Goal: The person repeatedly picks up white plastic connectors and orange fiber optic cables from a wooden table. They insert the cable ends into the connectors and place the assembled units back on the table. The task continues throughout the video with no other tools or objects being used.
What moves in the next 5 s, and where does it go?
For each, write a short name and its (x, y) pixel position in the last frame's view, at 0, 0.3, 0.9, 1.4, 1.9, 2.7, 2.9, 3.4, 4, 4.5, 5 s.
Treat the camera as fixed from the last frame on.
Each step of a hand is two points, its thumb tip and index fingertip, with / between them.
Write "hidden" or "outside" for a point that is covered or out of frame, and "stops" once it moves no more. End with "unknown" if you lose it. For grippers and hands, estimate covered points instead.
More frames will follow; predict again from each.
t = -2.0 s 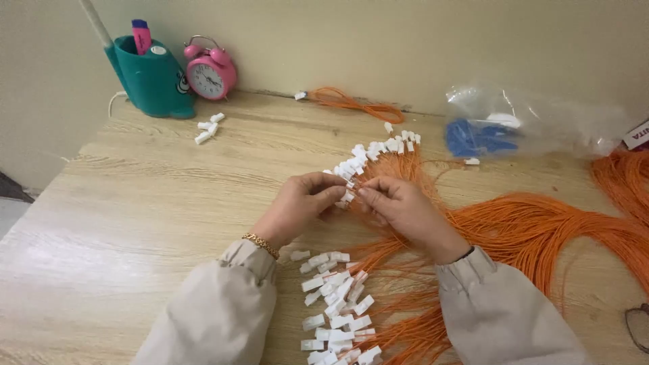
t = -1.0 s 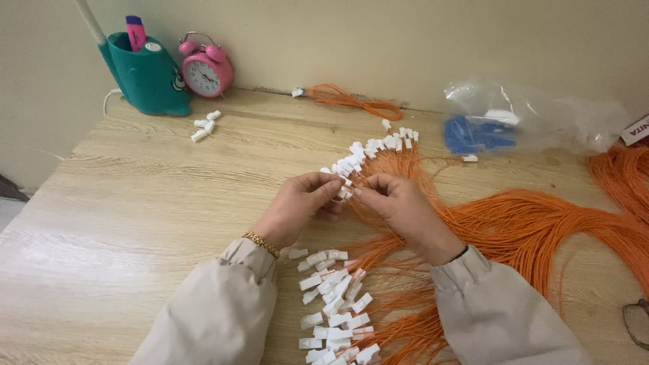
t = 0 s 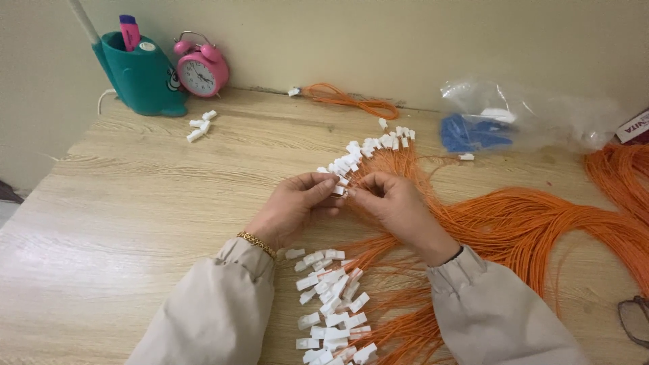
white plastic connector: (295, 253) (295, 253) (295, 253) (295, 253) (295, 253) (295, 253) (295, 253) (295, 253) (295, 253) (303, 222) (327, 181)
small bunch of orange cables: (360, 189) (361, 189) (361, 188) (360, 190) (360, 189) (360, 190) (360, 188) (358, 183) (367, 177) (364, 178) (355, 185)
left hand: (333, 181)/(338, 180) (334, 181)/(336, 181) (337, 183)/(338, 185) (338, 185)/(339, 187) (339, 187)/(340, 187) (339, 175)/(340, 174) (338, 176)/(340, 174) (343, 177)/(342, 181) (299, 249)/(297, 231) (299, 224)/(303, 219) (326, 184)/(331, 173)
right hand: (351, 194)/(354, 193) (353, 191)/(355, 193) (354, 196)/(353, 196) (353, 197)/(351, 199) (354, 196)/(350, 199) (353, 192)/(352, 193) (356, 188)/(356, 185) (350, 186)/(352, 180) (360, 181)/(360, 185) (359, 179)/(358, 185) (355, 184)/(352, 192)

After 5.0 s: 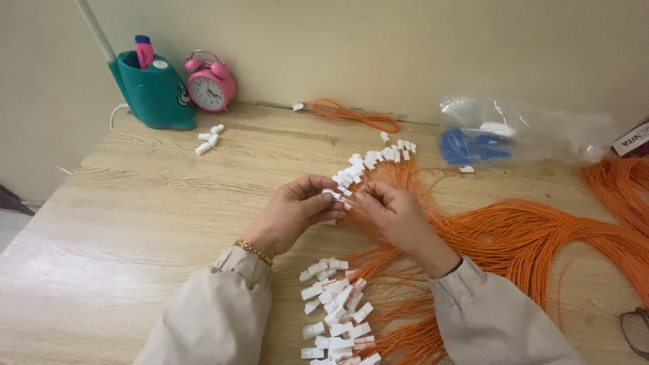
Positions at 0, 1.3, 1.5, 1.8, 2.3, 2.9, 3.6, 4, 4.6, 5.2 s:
white plastic connector: (332, 195) (341, 196) (343, 198) (340, 198) (343, 201) (344, 193) hidden hidden hidden hidden
small bunch of orange cables: (359, 199) (363, 195) (363, 197) (363, 196) (362, 198) (368, 188) (360, 197) (357, 199) (365, 193) (361, 201)
left hand: (330, 197)/(335, 186) (340, 199)/(339, 185) (343, 201)/(341, 187) (341, 200)/(339, 186) (342, 205)/(343, 192) (333, 193)/(331, 177) (344, 192)/(344, 194) (343, 204)/(347, 204) (324, 275)/(321, 257) (328, 214)/(332, 205)

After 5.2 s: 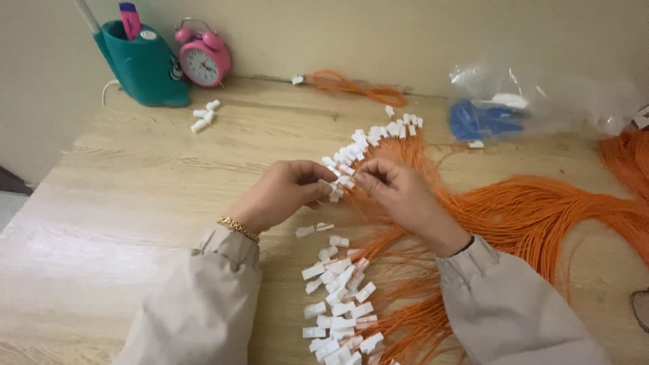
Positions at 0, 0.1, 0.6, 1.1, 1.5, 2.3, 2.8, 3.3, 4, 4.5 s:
white plastic connector: (331, 187) (334, 182) (338, 182) (339, 183) (341, 184) (340, 184) (341, 183) (341, 184) stops
left hand: (328, 191)/(333, 181) (331, 184)/(337, 174) (333, 182)/(338, 173) (335, 182)/(340, 174) (338, 182)/(342, 176) (336, 182)/(341, 175) (337, 183)/(339, 175) (336, 181)/(339, 175) (337, 183)/(339, 177) (342, 184)/(342, 179)
right hand: (357, 174)/(355, 180) (357, 178)/(357, 181) (358, 185)/(357, 188) (359, 184)/(357, 189) (361, 183)/(353, 186) (358, 191)/(357, 194) (356, 193)/(357, 194) (353, 190)/(357, 194) (357, 195)/(353, 195) (359, 189)/(355, 190)

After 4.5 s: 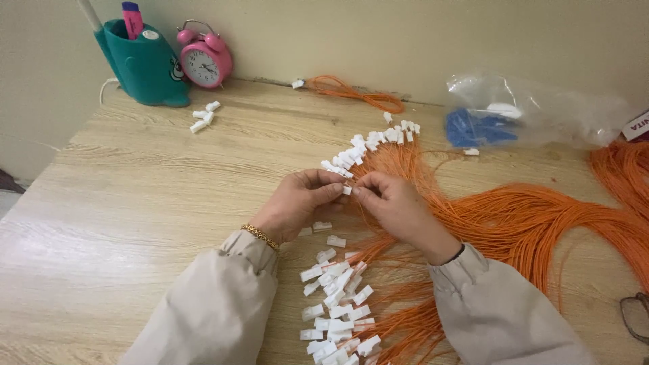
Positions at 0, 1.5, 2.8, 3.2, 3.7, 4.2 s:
white plastic connector: (322, 225) (322, 225) (337, 193) stops
left hand: (342, 188)/(342, 183) (339, 187)/(337, 177) (336, 203)/(338, 192) (336, 193)/(338, 191) (337, 189)/(341, 192) (328, 188)/(337, 186)
right hand: (360, 194)/(355, 194) (356, 182)/(351, 172) (351, 184)/(348, 185) (350, 195)/(348, 187) (355, 186)/(350, 182) (355, 195)/(352, 196)

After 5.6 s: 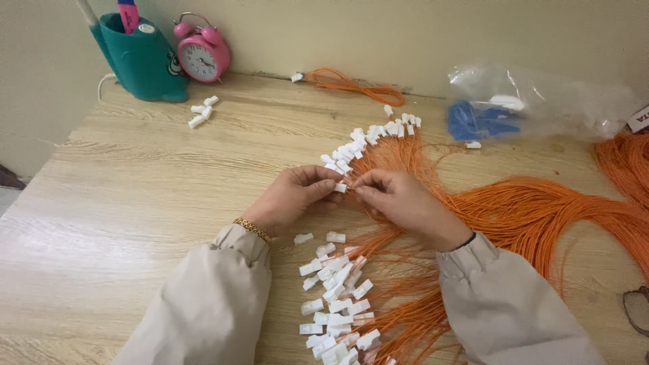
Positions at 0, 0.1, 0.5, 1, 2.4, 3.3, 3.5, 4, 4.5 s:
white plastic connector: (340, 188) (340, 187) (340, 185) (339, 185) (339, 188) (358, 167) (353, 171) (348, 181) hidden
white plastic connector: (303, 238) (303, 238) (303, 238) (303, 238) (303, 238) (303, 238) (310, 235) (317, 211) (323, 207)
small bunch of orange cables: (359, 187) (359, 186) (357, 184) (357, 183) (357, 185) (373, 176) (369, 180) (375, 194) hidden
left hand: (333, 184)/(339, 180) (332, 184)/(339, 180) (332, 184)/(338, 180) (332, 182)/(338, 178) (332, 185)/(338, 181) (324, 199)/(323, 177) (309, 242)/(308, 216) (316, 218)/(317, 208) (325, 211)/(330, 211)
right hand: (359, 193)/(351, 195) (362, 192)/(354, 193) (358, 189)/(354, 192) (357, 189)/(352, 189) (353, 190)/(354, 193) (373, 173)/(370, 170) (370, 177)/(369, 172) (400, 184)/(397, 184) outside/(481, 359)

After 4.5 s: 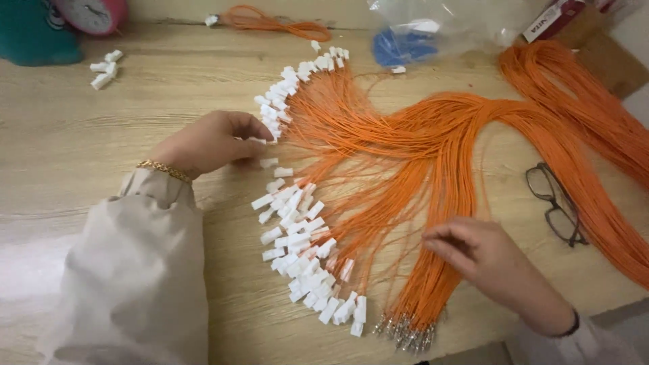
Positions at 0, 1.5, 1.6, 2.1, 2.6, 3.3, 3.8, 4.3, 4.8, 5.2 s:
white plastic connector: (259, 141) hidden hidden hidden hidden hidden hidden (253, 90) (259, 94) (267, 96)
small bunch of orange cables: (401, 302) (391, 310) (396, 308) (398, 274) (455, 169) (391, 286) (504, 111) (294, 63) (289, 83) (290, 85)
left hand: (263, 148)/(268, 147) (274, 100)/(279, 98) (274, 100)/(281, 97) (268, 103)/(271, 101) (272, 110)/(273, 101) (272, 103)/(276, 100) (269, 105)/(272, 101) (271, 101)/(266, 87) (270, 96)/(272, 93) (267, 94)/(273, 93)
right hand: (431, 248)/(422, 244) (402, 287)/(384, 286) (401, 289)/(405, 292) (415, 275)/(418, 275) (461, 179)/(440, 181) (403, 269)/(393, 282) (492, 114)/(467, 127) (288, 65)/(294, 74) (287, 86)/(293, 100) (285, 91)/(284, 91)

